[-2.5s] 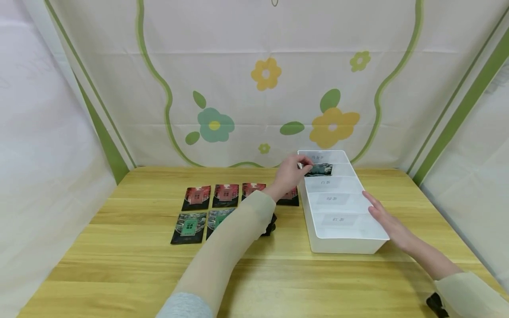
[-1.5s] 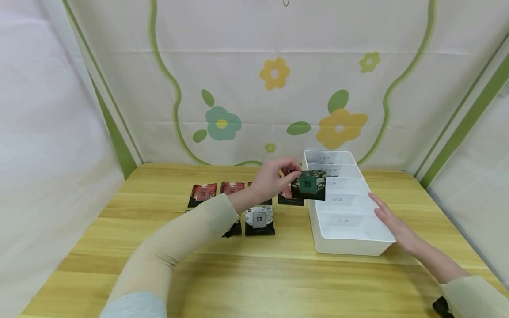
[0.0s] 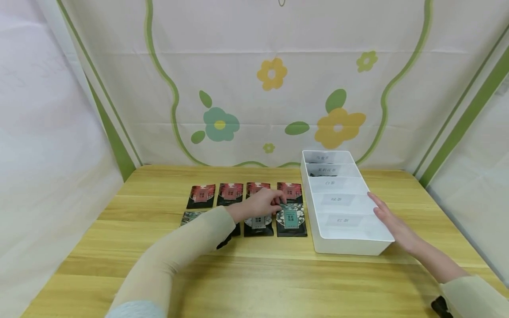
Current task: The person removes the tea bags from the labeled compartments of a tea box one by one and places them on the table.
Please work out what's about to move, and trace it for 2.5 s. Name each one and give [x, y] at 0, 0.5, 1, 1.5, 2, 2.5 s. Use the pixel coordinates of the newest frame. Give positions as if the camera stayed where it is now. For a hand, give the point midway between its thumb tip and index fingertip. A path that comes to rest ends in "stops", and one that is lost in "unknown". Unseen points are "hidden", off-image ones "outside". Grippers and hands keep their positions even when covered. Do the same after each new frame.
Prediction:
left hand: [284, 209] [286, 212] [286, 212] [280, 209] [291, 180] [307, 171]

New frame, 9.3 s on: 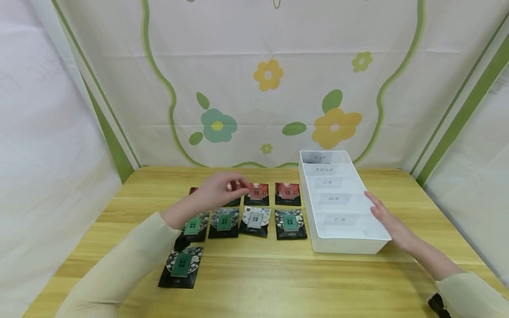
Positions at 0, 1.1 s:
left hand: [249, 193] [310, 161]

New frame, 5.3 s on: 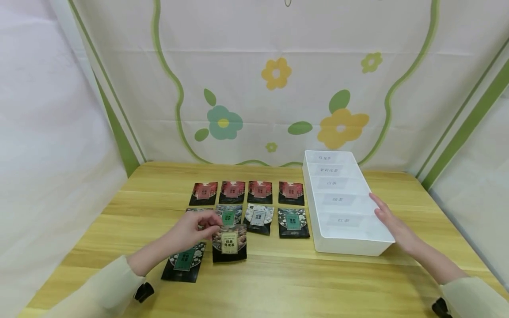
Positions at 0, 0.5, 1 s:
brown tea bag with yellow label: [229, 243] [224, 257] [221, 259]
left hand: [220, 231] [217, 243] [216, 244]

